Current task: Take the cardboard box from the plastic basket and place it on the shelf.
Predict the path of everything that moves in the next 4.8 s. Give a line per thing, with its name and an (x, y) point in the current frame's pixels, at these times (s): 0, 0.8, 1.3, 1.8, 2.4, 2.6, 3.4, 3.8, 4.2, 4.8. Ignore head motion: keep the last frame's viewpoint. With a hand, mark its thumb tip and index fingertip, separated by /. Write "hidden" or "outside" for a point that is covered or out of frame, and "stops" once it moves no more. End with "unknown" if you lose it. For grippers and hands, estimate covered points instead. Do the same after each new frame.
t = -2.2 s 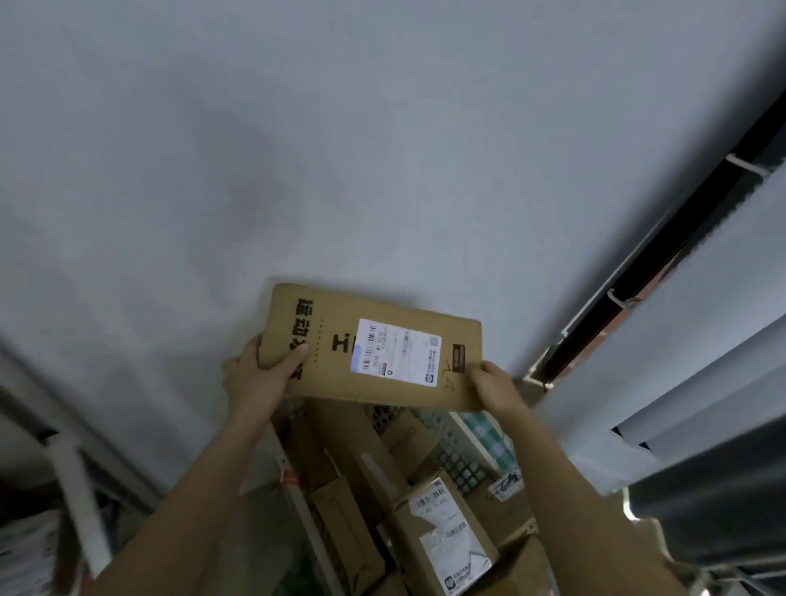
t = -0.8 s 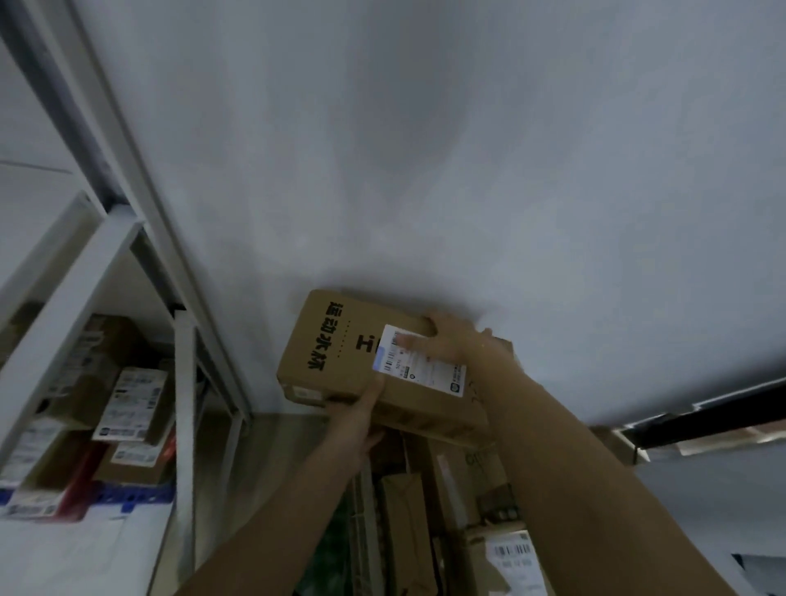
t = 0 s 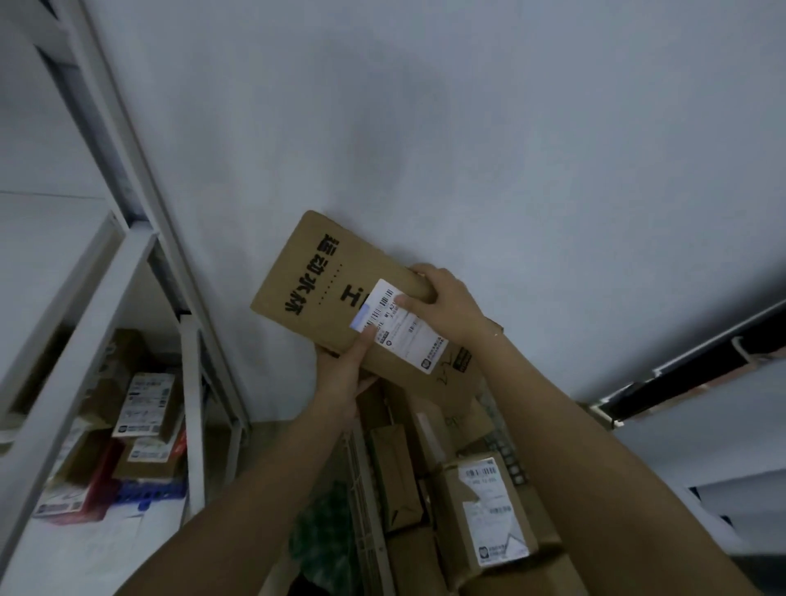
tall cardboard box with black Chinese lettering: (375, 312) (622, 288) hidden hidden hidden hidden hidden hidden hidden hidden
left hand: (379, 330)/(351, 320) (616, 336)/(515, 176) unknown
right hand: (394, 296)/(405, 269) (730, 321)/outside unknown

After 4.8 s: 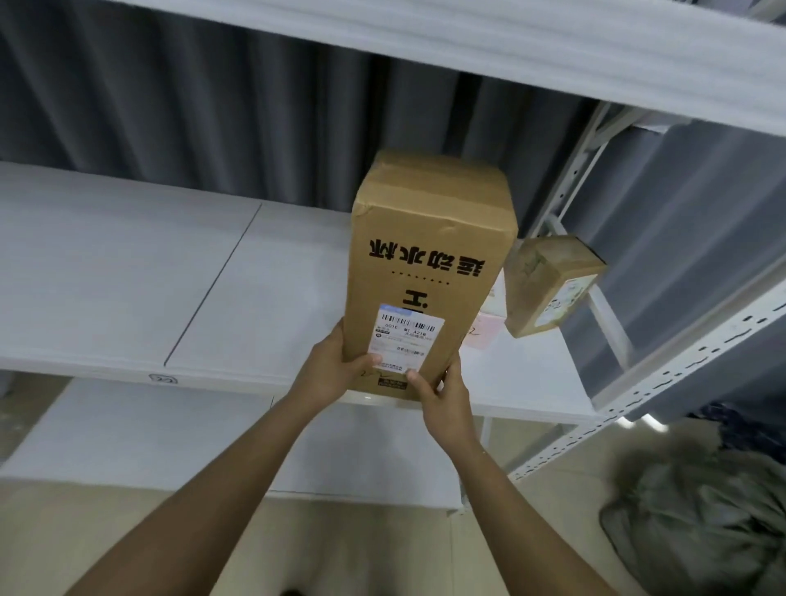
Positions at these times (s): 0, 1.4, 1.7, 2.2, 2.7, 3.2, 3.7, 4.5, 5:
tall cardboard box with black Chinese lettering: (420, 285) (421, 242) (424, 235) (431, 228) (431, 228) hidden hidden hidden hidden
left hand: (380, 355)/(368, 318) (389, 305)/(375, 279) (392, 301)/(377, 274) (334, 360)/(332, 351) outside outside unknown
right hand: (410, 372)/(435, 340) (416, 317)/(437, 315) (422, 313)/(443, 325) (360, 355)/(372, 386) outside outside outside unknown

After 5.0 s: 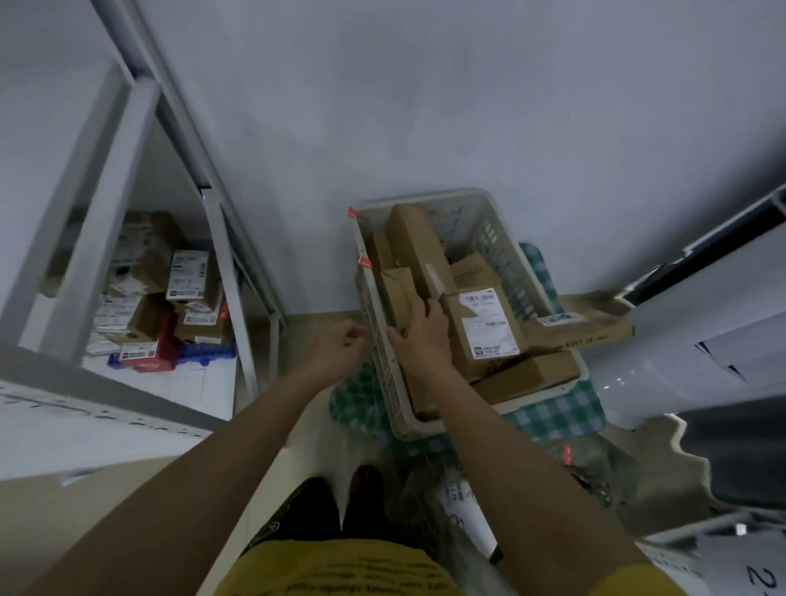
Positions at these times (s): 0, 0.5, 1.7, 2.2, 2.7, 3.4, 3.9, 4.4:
flat cardboard box with green stripe: (400, 301) (413, 295) (456, 222) (435, 210) (416, 226) (417, 227) (411, 236) (423, 222)
left hand: (363, 333)/(366, 330) (349, 303)/(355, 301) (375, 207)/(379, 226) (352, 174)/(355, 192) (307, 139)/(325, 180) (323, 154)/(323, 170) (323, 187)/(322, 179) (336, 178)/(335, 191)
right hand: (390, 324)/(414, 296) (399, 308)/(431, 277) (565, 195)/(576, 200) (534, 223)/(524, 222) (493, 247)/(501, 224) (516, 216)/(491, 227) (506, 227)/(487, 223) (510, 246)/(520, 224)

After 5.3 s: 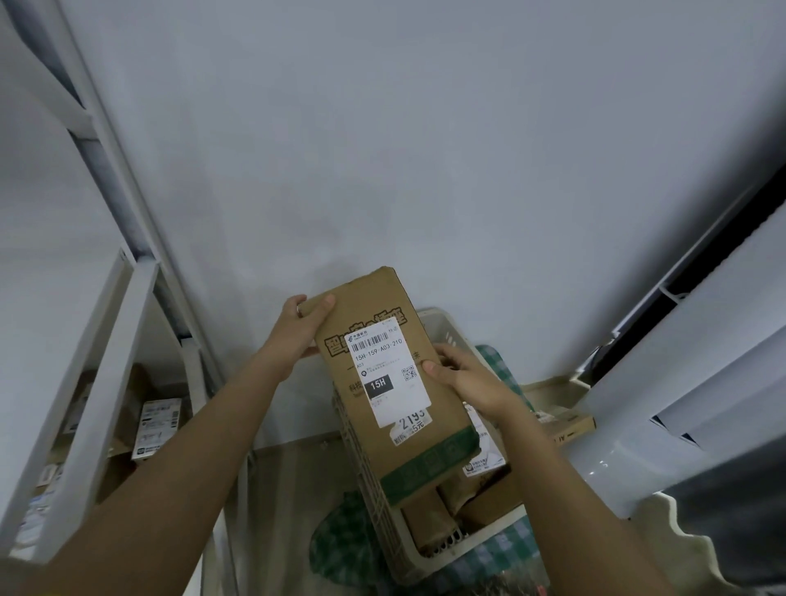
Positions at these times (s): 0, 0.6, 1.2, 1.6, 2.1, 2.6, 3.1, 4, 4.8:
flat cardboard box with green stripe: (391, 381) (379, 373) (379, 338) (391, 344) (384, 339) (310, 426) outside hidden hidden
left hand: (335, 294)/(316, 295) (357, 311)/(347, 282) (357, 343)/(344, 300) (378, 333)/(344, 317) (376, 341)/(337, 346) (264, 426)/(231, 343) outside/(438, 531) unknown
right hand: (421, 360)/(417, 347) (409, 352)/(419, 327) (415, 360)/(421, 320) (400, 336)/(418, 305) (359, 386)/(380, 330) (334, 481)/(340, 431) outside unknown

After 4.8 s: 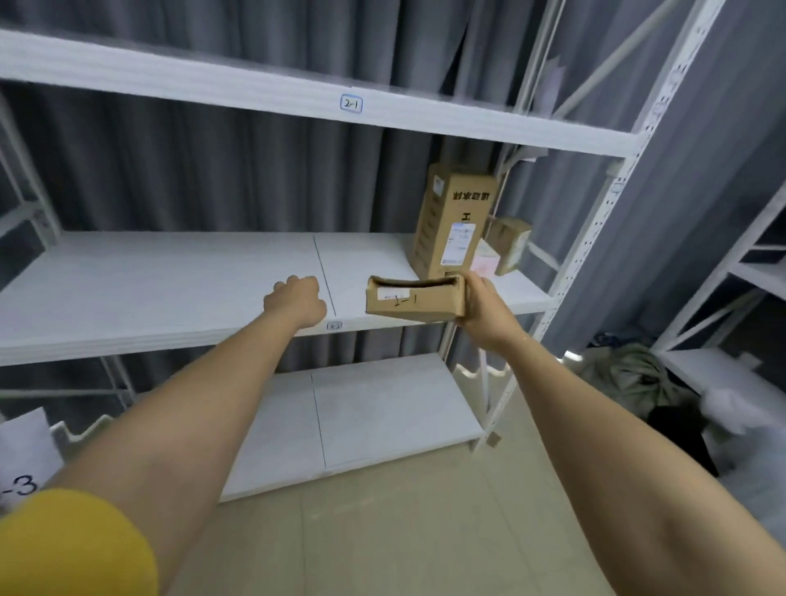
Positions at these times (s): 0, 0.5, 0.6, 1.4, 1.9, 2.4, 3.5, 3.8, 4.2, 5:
flat cardboard box with green stripe: (416, 299) (472, 217) (485, 198) (604, 70) outside (700, 59) (650, 106) (623, 103) (603, 100) (630, 98)
left hand: (310, 299)/(310, 288) (360, 229)/(360, 215) (372, 210)/(368, 191) (521, 73)/(517, 30) outside (599, 68)/(613, 37) (587, 94)/(576, 88) (571, 96)/(565, 96) (564, 97)/(557, 100) (411, 87)/(401, 83)
right hand: (455, 318)/(447, 277) (475, 235)/(471, 207) (477, 218)/(474, 184) (552, 117)/(571, 57) (616, 75)/(630, 29) (680, 94)/(667, 59) (615, 119)/(608, 100) (598, 116)/(587, 103) (588, 111)/(575, 101) (426, 94)/(411, 86)

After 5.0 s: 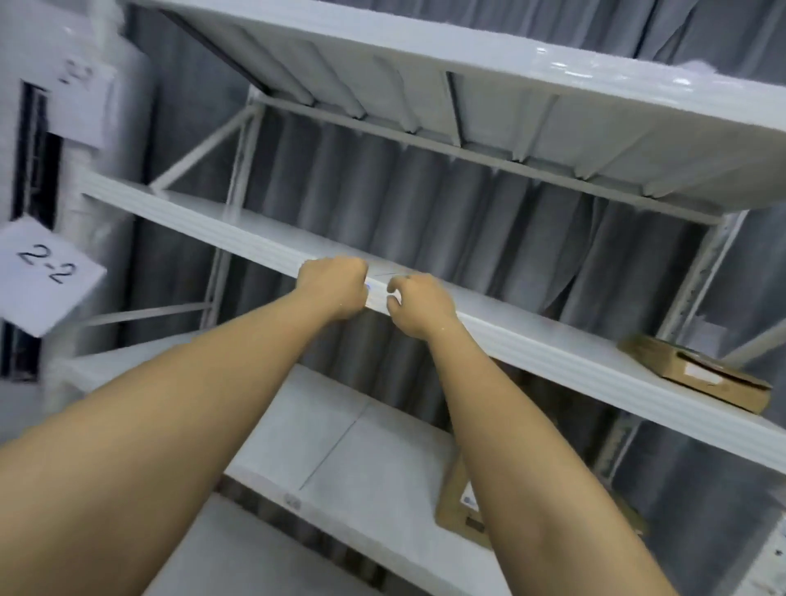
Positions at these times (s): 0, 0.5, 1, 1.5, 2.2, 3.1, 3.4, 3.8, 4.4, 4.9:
left hand: (355, 279)/(359, 276) outside outside outside outside outside outside outside outside outside
right hand: (392, 292)/(392, 284) outside outside outside outside outside outside outside outside outside

